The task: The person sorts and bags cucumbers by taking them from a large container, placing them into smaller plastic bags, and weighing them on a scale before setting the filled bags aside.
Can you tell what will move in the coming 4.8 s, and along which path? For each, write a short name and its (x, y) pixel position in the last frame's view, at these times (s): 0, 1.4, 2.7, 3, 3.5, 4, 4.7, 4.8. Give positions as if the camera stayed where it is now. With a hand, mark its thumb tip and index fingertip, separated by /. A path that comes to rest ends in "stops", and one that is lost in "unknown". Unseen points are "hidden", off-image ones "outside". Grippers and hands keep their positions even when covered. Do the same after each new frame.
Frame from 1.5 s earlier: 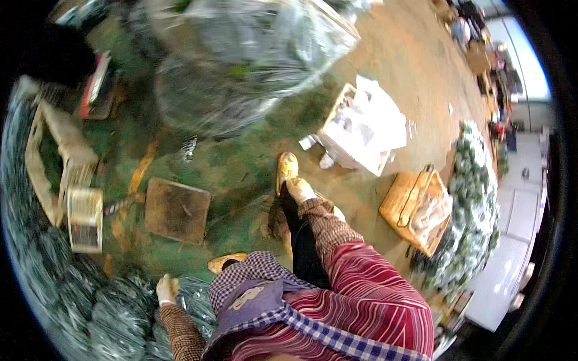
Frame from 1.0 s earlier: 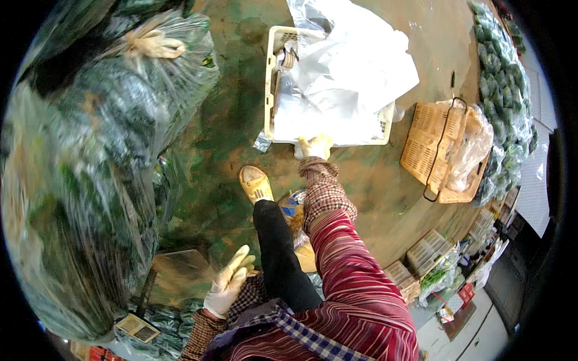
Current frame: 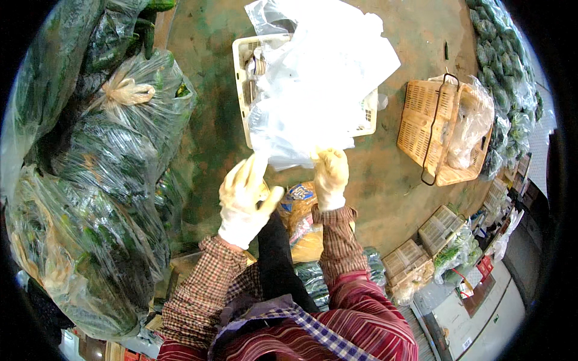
right hand: (315, 157)/(313, 153) (356, 73)/(393, 34) unknown

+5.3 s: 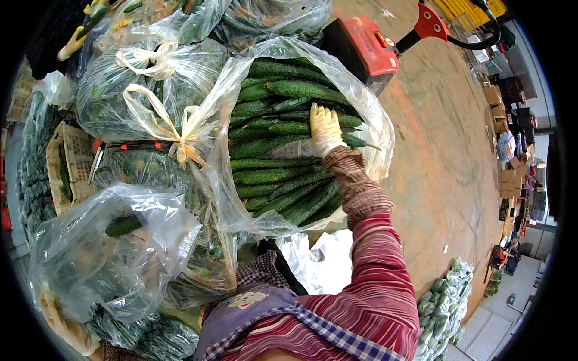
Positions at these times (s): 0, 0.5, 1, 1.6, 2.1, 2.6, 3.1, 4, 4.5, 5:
clear plastic bag: (113, 253) (119, 258) (105, 248) (118, 252) (123, 257) (100, 238) (110, 251) (116, 255) (113, 260) (103, 260)
single cucumber: (126, 224) (118, 238) (87, 278) (125, 256) (126, 257) (77, 320) hidden hidden hidden hidden
pair of cucumbers: (312, 122) (313, 136) (100, 239) hidden hidden (78, 299) hidden hidden hidden hidden
pair of cucumbers: hidden hidden (245, 161) (286, 125) (288, 101) hidden (106, 278) hidden hidden hidden
pair of cucumbers: hidden hidden hidden hidden hidden hidden (261, 238) (284, 192) (285, 194) (249, 228)
right hand: (313, 130)/(316, 103) (304, 139)/(306, 105) (106, 257)/(94, 242) (301, 126)/(299, 118) (306, 106)/(304, 76) unknown

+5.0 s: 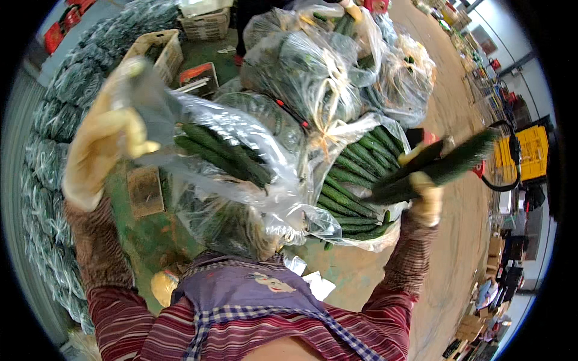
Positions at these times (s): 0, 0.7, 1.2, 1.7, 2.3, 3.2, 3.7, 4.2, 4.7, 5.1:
clear plastic bag: (217, 149) (210, 119) (232, 134) (259, 153) (259, 153) (259, 153) (198, 152) (217, 170) (204, 175) (200, 174)
pair of cucumbers: (429, 171) (235, 109) hidden hidden hidden hidden hidden hidden hidden hidden
pair of cucumbers: hidden hidden (363, 223) (344, 223) (339, 204) (452, 185) (184, 78) (216, 169) hidden hidden
handful of cucumbers: hidden hidden hidden hidden hidden hidden hidden (372, 219) (334, 218) (350, 187)
left hand: (115, 114)/(132, 72) (86, 69)/(100, 51) unknown
right hand: (412, 176)/(417, 154) (324, 119)/(320, 92) (377, 201)/(375, 202) (358, 230)/(358, 224) (345, 206)/(345, 200) (461, 188)/(455, 168) (173, 156)/(165, 112) (327, 216)/(325, 210) (337, 222)/(331, 201) (347, 210)/(354, 187)

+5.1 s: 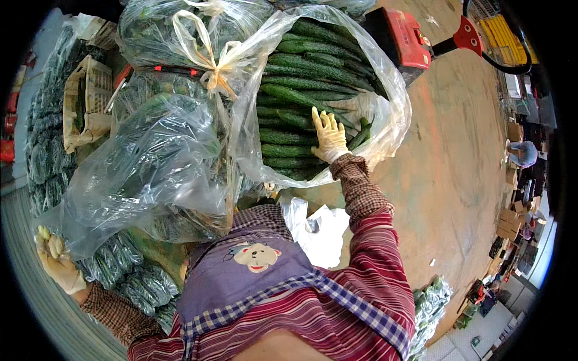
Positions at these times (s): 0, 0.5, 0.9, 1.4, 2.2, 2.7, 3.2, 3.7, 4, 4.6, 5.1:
clear plastic bag: (144, 176) (149, 178) (143, 178) (135, 175) (124, 163) stops
handful of cucumbers: (307, 113) (302, 136) (286, 135) (333, 89) (101, 185) hidden hidden hidden hidden hidden hidden
single cucumber: hidden hidden hidden hidden hidden hidden hidden (305, 103) (305, 103) (302, 118) (322, 53)
single cucumber: hidden hidden hidden hidden hidden hidden hidden (306, 87) (306, 87) (297, 99) (334, 78)
left hand: (51, 241)/(41, 231) (54, 261)/(51, 246) (44, 262)/(35, 240) (27, 256)/(16, 202) (27, 249)/(19, 217) (219, 218)/(212, 185) (269, 163)/(259, 166) (253, 182)/(253, 181) (255, 183)/(262, 177) (257, 176)/(257, 176) (258, 175)/(257, 176)
right hand: (320, 140)/(316, 110) (312, 144)/(314, 131) (296, 145)/(291, 118) (318, 115)/(326, 86) (139, 209)/(124, 193) (329, 180)/(343, 181) (339, 149)/(342, 150) (341, 171)/(345, 175) (306, 136)/(311, 131) (316, 118)/(307, 89) (326, 95)/(321, 68)

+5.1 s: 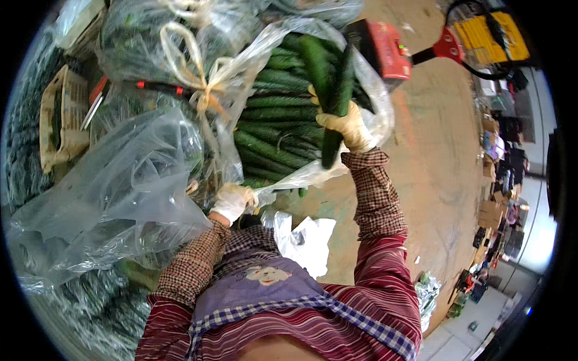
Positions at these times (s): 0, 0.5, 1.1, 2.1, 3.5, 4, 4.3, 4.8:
clear plastic bag: (117, 194) (117, 194) (117, 194) (117, 194) (108, 186) (120, 194) (114, 193) (118, 202)
single cucumber: (318, 72) (349, 82) hidden (12, 194) hidden hidden hidden hidden
single cucumber: (339, 104) (342, 217) (60, 207) (277, 239) (73, 228) hidden hidden hidden
bunch of three cucumbers: hidden hidden hidden hidden (278, 159) (292, 128) (286, 111) (283, 124)
left hand: (246, 194)/(246, 196) (263, 233)/(238, 182) (72, 288)/(40, 286) unknown
right hand: (322, 117)/(317, 88) (390, 124)/(307, 66) (111, 49)/(98, 65) (357, 126)/(310, 69) (100, 225)/(76, 205) (312, 136)/(311, 130) (305, 130)/(315, 112) (321, 125)/(322, 117)

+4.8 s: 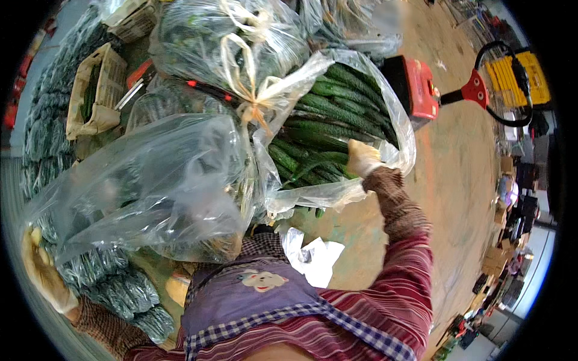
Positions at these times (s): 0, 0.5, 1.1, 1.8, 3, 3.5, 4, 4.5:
clear plastic bag: (149, 185) (109, 197) (128, 179) (127, 168) (135, 158) (133, 171) (140, 177) (79, 256)
bunch of three cucumbers: (321, 152) hidden (119, 167) (126, 174) (144, 155) hidden hidden hidden
right hand: (352, 159)/(354, 151) (242, 278)/(220, 154) (183, 141)/(170, 114) (198, 152)/(172, 123) (330, 104)/(325, 100) (323, 148)/(321, 143) (342, 158)/(345, 149) (246, 247)/(137, 93)

